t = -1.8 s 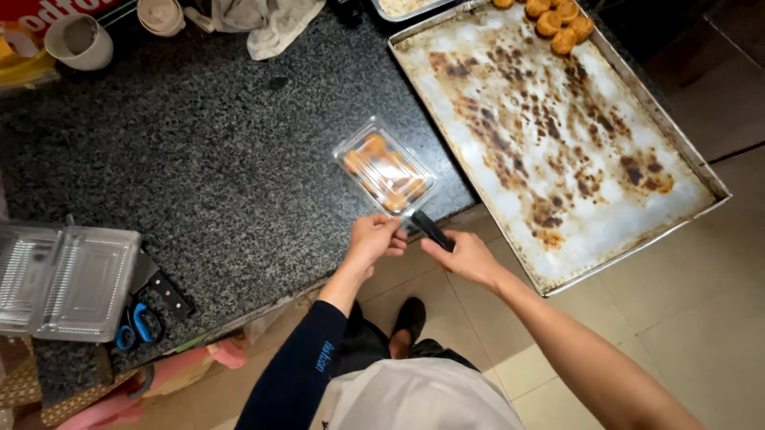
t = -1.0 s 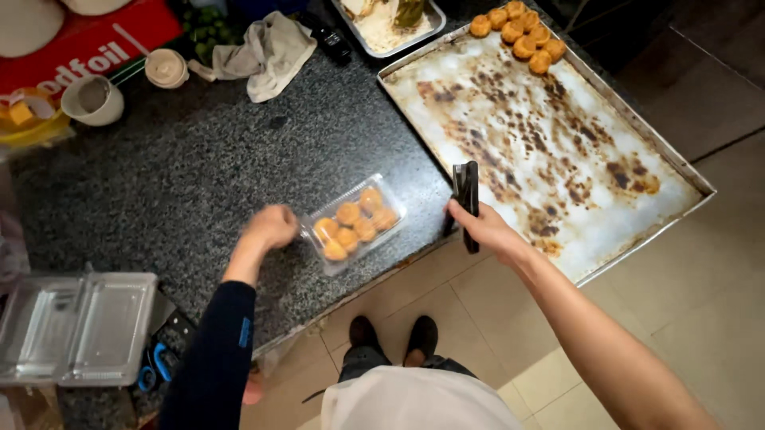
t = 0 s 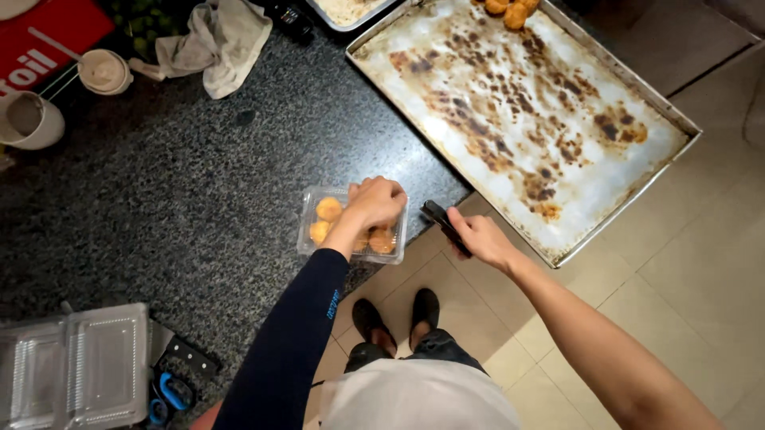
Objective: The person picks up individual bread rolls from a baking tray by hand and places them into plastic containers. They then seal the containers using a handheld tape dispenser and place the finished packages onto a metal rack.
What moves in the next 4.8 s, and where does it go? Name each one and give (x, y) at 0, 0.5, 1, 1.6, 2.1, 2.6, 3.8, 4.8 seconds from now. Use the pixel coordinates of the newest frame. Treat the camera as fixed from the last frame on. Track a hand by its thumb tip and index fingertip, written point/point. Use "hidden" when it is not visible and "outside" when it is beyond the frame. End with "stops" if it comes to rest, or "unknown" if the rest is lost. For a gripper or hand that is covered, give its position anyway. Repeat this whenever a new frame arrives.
clear plastic container packed with rolls: (353, 223) (348, 222) (348, 223) (342, 221) (290, 225) (257, 246) outside hidden
black stapler: (445, 226) (430, 227) (423, 228) (420, 224) (360, 171) (378, 196) stops
left hand: (404, 196)/(403, 197) (406, 202)/(403, 203) (408, 207)/(405, 210) (393, 190)/(388, 190) (269, 214)/(248, 224) (214, 248)/(206, 256) outside unknown
right hand: (451, 210)/(455, 247) (433, 219)/(452, 247) (427, 221)/(450, 243) (426, 219)/(441, 242) (351, 189)/(369, 165) (264, 242)/(273, 219) outside unknown

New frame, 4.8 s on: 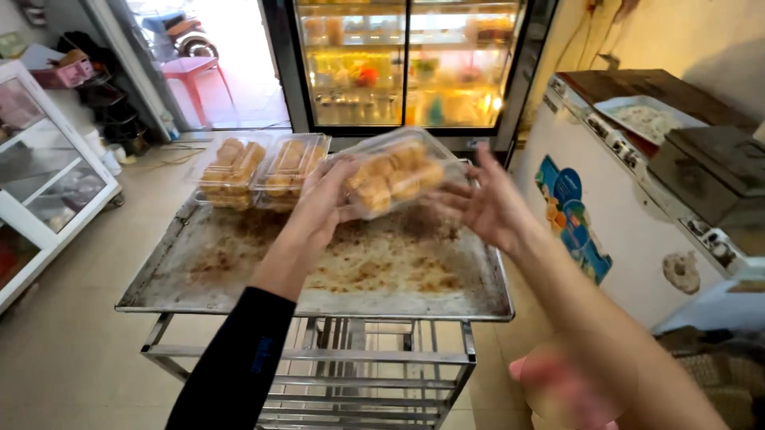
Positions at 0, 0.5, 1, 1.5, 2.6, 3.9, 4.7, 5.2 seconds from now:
clear plastic container packed with rolls: (394, 173) (376, 153) (373, 169) (375, 167) hidden hidden hidden hidden
left hand: (355, 164)/(357, 162) (351, 173)/(342, 165) (328, 174)/(324, 168) (335, 187)/(331, 179) outside outside outside outside
right hand: (479, 146)/(446, 164) (397, 153)/(401, 157) (391, 160)/(399, 166) (400, 146)/(412, 160) outside outside outside outside

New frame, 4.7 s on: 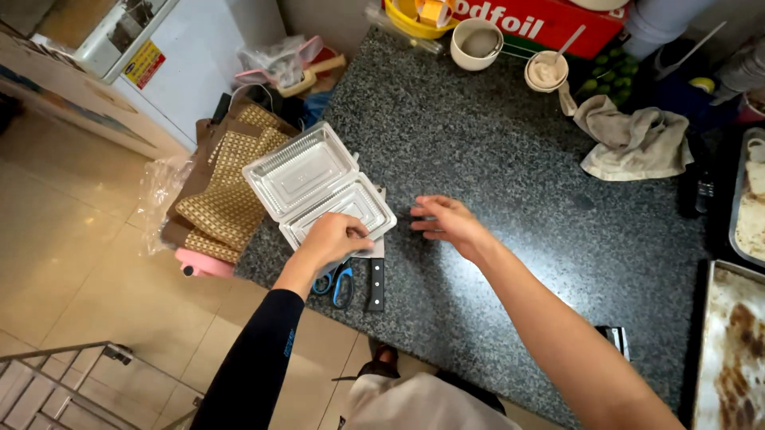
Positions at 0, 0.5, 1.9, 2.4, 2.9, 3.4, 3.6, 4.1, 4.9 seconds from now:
black stapler: (613, 343) (613, 343) (618, 333) (642, 367) stops
open clear plastic clamshell container: (319, 193) (319, 196) (575, 230) (637, 252) (681, 286) (676, 298) (676, 298) (676, 298) (630, 258)
small golden bread roll: hidden hidden outside outside outside outside outside outside (629, 223)
left hand: (370, 248)/(364, 236) (363, 229)/(364, 227) (570, 293)/(584, 290) (622, 315)/(633, 315) (742, 335)/(746, 327) outside outside outside (621, 205)/(619, 185)
right hand: (426, 200)/(417, 201) (394, 224)/(395, 225) (616, 323)/(643, 305) (693, 321)/(713, 317) outside outside outside outside (632, 227)/(634, 219)

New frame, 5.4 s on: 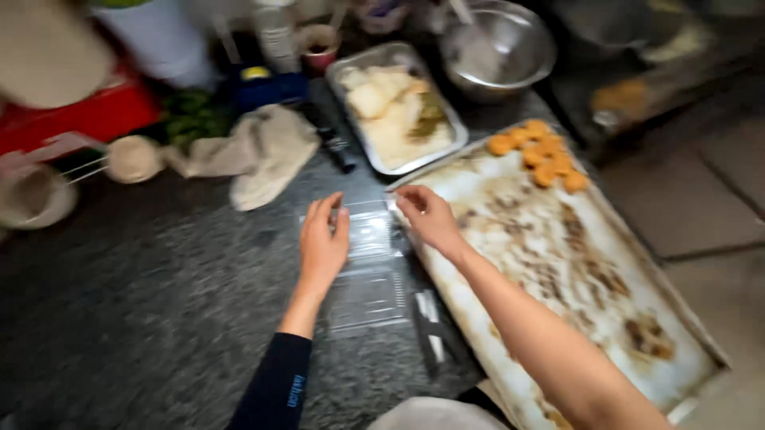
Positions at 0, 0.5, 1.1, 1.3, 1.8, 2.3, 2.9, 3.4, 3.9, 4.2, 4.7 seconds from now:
open clear plastic clamshell container: (359, 264) (359, 264) (359, 264) (359, 264) (341, 256) (344, 266) (336, 275) (336, 275) (336, 275) (336, 275) (357, 258)
small golden bread roll: (544, 176) (546, 154) (492, 158) (405, 183) (333, 234) (337, 245) (346, 244) (353, 243) stops
small golden bread roll: (575, 182) (575, 182) (575, 182) (575, 182) (575, 182) (575, 182) (575, 182) (551, 151) (552, 161) (491, 166) (382, 225)
left hand: (343, 211)/(337, 194) (464, 185)/(466, 177) (407, 182)/(409, 172) (342, 195)/(342, 184) (300, 226)/(299, 215) (307, 232)/(305, 222) (365, 201)/(364, 192) (480, 179)/(479, 171) (463, 188)/(461, 181) (411, 190)/(409, 180) (354, 225)/(353, 215)
right hand: (399, 202)/(400, 192) (543, 154)/(559, 142) (492, 156)/(503, 147) (407, 184)/(408, 171) (334, 240)/(335, 221) (339, 249)/(345, 233) (403, 201)/(409, 187) (548, 157)/(573, 139) (544, 163)/(564, 148) (484, 171)/(495, 152) (378, 235)/(379, 212)

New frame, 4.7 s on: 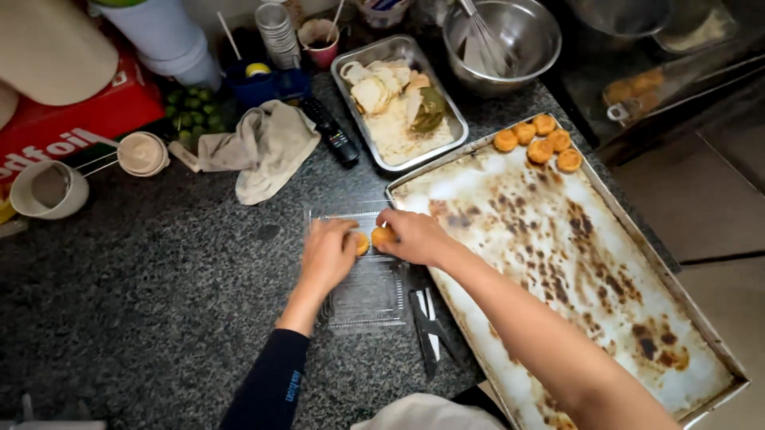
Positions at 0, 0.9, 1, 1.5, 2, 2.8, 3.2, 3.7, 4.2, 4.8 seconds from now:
small golden bread roll: (382, 236) (377, 246) (377, 246) stops
small golden bread roll: (539, 152) (532, 159) (531, 161) (532, 152) (394, 174) (302, 222) (309, 223) (317, 224) stops
small golden bread roll: (506, 141) (506, 141) (506, 141) (506, 141) (506, 141) (506, 141) (506, 141) (489, 144) (505, 139) (366, 180)
left hand: (354, 236)/(354, 226) (433, 208)/(432, 198) (440, 212)/(439, 201) (429, 196)/(427, 182) (313, 204)/(310, 193) (288, 239)/(276, 220) (331, 203)/(327, 190) (419, 190)/(416, 180) (413, 181)/(410, 171) (299, 205)/(298, 198)
right hand: (378, 246)/(381, 223) (513, 174)/(527, 163) (520, 173)/(541, 156) (524, 158)/(544, 145) (392, 175)/(409, 160) (304, 220)/(322, 207) (384, 190)/(392, 181) (489, 151)/(502, 128) (500, 147)/(512, 132) (365, 168)/(387, 167)

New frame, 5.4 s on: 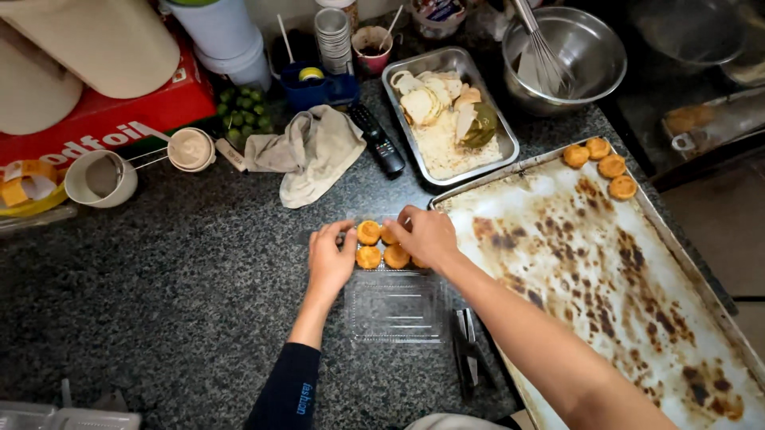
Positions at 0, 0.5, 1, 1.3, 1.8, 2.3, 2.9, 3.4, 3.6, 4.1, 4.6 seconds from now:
open clear plastic clamshell container: (396, 276) (435, 300) stops
small golden bread roll: (390, 233) (423, 253) (464, 278) (464, 278) (464, 278) (464, 278) (464, 278) hidden hidden hidden hidden
small golden bread roll: (576, 155) (576, 155) (576, 155) (572, 182) (569, 205) (572, 198) (481, 220) (423, 237) (429, 235) (443, 235) (437, 238)
small golden bread roll: (598, 148) (598, 148) (598, 148) (598, 148) (613, 175) (620, 165) (517, 216) (447, 237) (450, 236) (464, 233) (457, 239)
left hand: (353, 232)/(351, 225) (405, 211)/(403, 203) (549, 217)/(547, 206) (591, 194)/(595, 167) (587, 210)/(595, 186) (598, 207)/(600, 174) (506, 236)/(496, 203) (430, 259)/(425, 226) (428, 256)/(429, 215) (443, 253)/(452, 201) (438, 252)/(437, 231)
right hand: (386, 225)/(404, 227) (459, 203)/(462, 202) (632, 198)/(654, 185) (628, 210)/(652, 185) (617, 192)/(614, 163) (622, 184)/(623, 153) (521, 230)/(513, 203) (450, 249)/(443, 228) (455, 253)/(451, 223) (466, 246)/(474, 223) (467, 249)/(469, 238)

